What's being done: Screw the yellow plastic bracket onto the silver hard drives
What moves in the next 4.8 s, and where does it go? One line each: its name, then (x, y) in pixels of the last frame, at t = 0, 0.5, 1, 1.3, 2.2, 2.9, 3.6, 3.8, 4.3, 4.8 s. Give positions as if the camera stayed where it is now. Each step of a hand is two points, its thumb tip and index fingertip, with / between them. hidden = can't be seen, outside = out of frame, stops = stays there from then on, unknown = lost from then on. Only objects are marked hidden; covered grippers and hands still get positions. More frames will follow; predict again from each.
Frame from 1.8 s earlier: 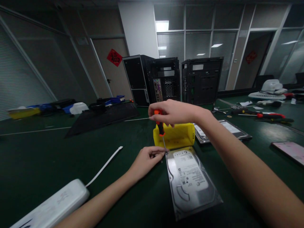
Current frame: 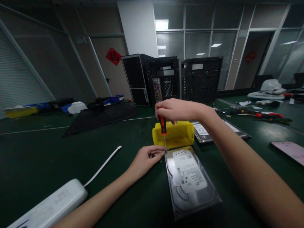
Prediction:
right hand: (157, 114)/(160, 120) (146, 118)/(158, 123) (150, 120)/(153, 124) (146, 123)/(159, 125) (149, 117)/(159, 123) (152, 117)/(158, 124) (148, 123)/(157, 125) (145, 119)/(158, 124) (148, 125)/(158, 126) (154, 115)/(161, 123)

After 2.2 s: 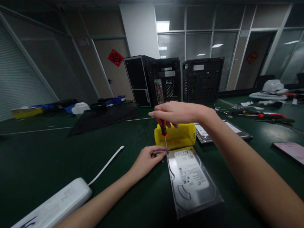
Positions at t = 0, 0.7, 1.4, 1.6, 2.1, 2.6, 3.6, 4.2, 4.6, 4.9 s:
right hand: (152, 117)/(161, 123) (154, 117)/(160, 124) (150, 123)/(160, 126) (148, 119)/(160, 124) (151, 125)/(161, 126) (156, 116)/(163, 124) (154, 119)/(158, 124) (150, 123)/(157, 127) (151, 122)/(151, 125) (155, 119)/(152, 124)

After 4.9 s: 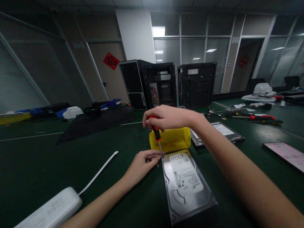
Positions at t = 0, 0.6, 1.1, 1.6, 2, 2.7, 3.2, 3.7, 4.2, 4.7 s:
right hand: (150, 124)/(146, 129) (144, 126)/(149, 129) (148, 124)/(148, 127) (141, 129)/(153, 130) (141, 131)/(151, 131) (142, 129)/(153, 129) (141, 130)/(153, 131) (140, 130)/(155, 129) (143, 125)/(150, 125) (140, 128)/(153, 129)

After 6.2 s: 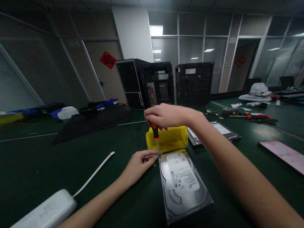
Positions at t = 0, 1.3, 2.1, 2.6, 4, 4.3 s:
orange and black screwdriver: (156, 133) (154, 134) (170, 107) hidden hidden hidden
right hand: (149, 120)/(152, 127) (138, 132)/(154, 129) (159, 99)/(148, 91) (176, 147)/(178, 146) (172, 146)/(172, 146) (172, 146)/(173, 146)

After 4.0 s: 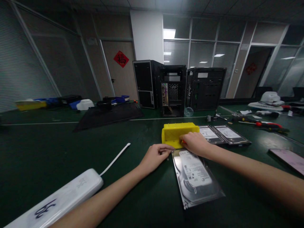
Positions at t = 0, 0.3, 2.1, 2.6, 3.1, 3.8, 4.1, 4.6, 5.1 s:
orange and black screwdriver: hidden hidden hidden hidden (265, 192) (235, 185) (241, 185) (244, 188) (244, 189)
small metal screw: (168, 159) (168, 159) (168, 159) hidden hidden hidden hidden hidden (170, 167)
left hand: (172, 151)/(176, 148) (172, 151)/(177, 149) (167, 158)/(170, 151) (167, 174)/(170, 174) (167, 173)/(167, 171) (168, 171)/(168, 172) (168, 173)/(168, 174) (170, 173)/(172, 172) (169, 166)/(169, 166)

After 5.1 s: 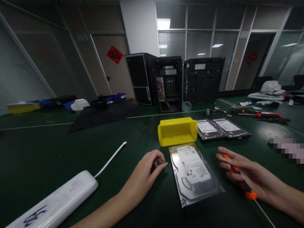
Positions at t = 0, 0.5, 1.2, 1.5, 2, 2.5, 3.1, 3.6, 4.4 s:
small metal screw: (168, 165) (169, 169) (171, 166) (174, 170) (175, 169) (175, 169) (176, 169) (176, 170) (167, 171)
left hand: (165, 164)/(166, 164) (165, 169)/(170, 169) (167, 168)/(171, 167) (170, 171)/(175, 170) (171, 170)/(176, 169) (170, 171)/(175, 170) (169, 173)/(177, 169) (168, 175)/(178, 172) (167, 173)/(169, 168)

